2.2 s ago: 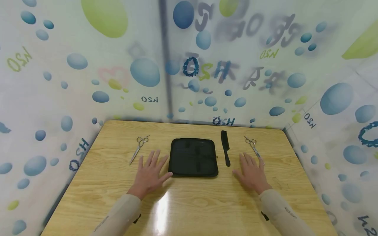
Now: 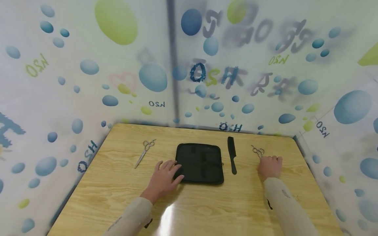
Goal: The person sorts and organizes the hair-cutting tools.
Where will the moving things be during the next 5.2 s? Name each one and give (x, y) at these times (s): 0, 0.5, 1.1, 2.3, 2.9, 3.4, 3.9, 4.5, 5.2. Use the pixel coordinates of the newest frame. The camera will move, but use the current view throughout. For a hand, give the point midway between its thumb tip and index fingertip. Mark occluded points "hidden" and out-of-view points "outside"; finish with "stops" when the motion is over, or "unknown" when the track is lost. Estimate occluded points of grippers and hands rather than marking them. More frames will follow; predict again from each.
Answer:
silver thinning scissors: (260, 155) (260, 158) (248, 157) (204, 171) (201, 176) (200, 176) (192, 165) (179, 157) (174, 154)
left hand: (179, 171) (179, 170) (181, 168) (195, 171) (196, 176) (195, 176) (185, 167) (171, 160) (167, 157)
right hand: (260, 166) (261, 167) (252, 165) (208, 172) (202, 176) (200, 175) (212, 161) (215, 162) (213, 169)

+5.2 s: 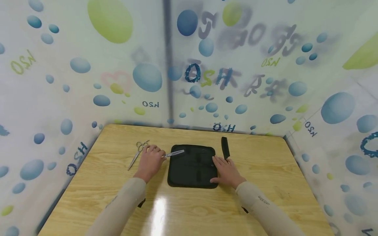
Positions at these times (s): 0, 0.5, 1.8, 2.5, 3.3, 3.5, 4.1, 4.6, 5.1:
silver thinning scissors: (169, 155) (170, 158) (174, 158) (177, 157) (180, 157) stops
left hand: (162, 158) (163, 159) (168, 160) (170, 158) (173, 158) (174, 158) (176, 158) (170, 158) (169, 159)

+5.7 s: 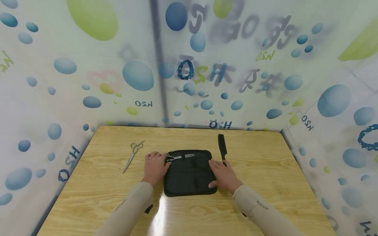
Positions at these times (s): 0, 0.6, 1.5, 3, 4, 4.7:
silver thinning scissors: (178, 157) (180, 157) (180, 157) (182, 157) (185, 157) (187, 157)
left hand: (166, 159) (166, 158) (167, 158) (169, 158) (173, 158) (175, 158)

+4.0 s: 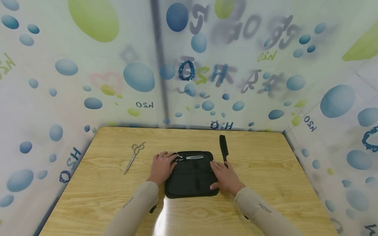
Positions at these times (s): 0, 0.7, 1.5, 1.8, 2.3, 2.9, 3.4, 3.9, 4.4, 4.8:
left hand: (174, 159) (176, 159) (177, 159) (177, 158) (178, 158) (178, 158) (166, 155) (139, 156) (130, 157) (131, 159)

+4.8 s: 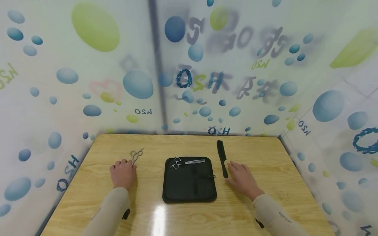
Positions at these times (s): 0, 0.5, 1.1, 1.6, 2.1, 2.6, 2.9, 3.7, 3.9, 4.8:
silver pointed cutting scissors: (133, 161) (135, 162) (138, 164) (150, 164) (170, 169) (186, 175) (191, 179) (195, 183) (195, 182) (207, 172)
left hand: (130, 165) (128, 168) (132, 169) (146, 166) (165, 169) (181, 175) (188, 178) (191, 181) (191, 181) (169, 177)
right hand: (224, 172) (223, 172) (222, 172) (216, 171) (206, 171) (197, 173) (195, 175) (195, 183) (196, 184) (210, 176)

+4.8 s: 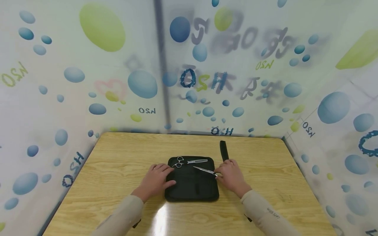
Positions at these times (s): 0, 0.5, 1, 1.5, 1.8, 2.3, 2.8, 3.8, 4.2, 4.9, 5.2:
silver pointed cutting scissors: (210, 172) (215, 171) (215, 172) (213, 172) (212, 171) (209, 171) (207, 170) (204, 170) stops
left hand: (172, 176) (168, 183) stops
right hand: (212, 176) (218, 174) (216, 174) (213, 173) (213, 172) (211, 171) (209, 170) (206, 169) (205, 170) (209, 166) (210, 168)

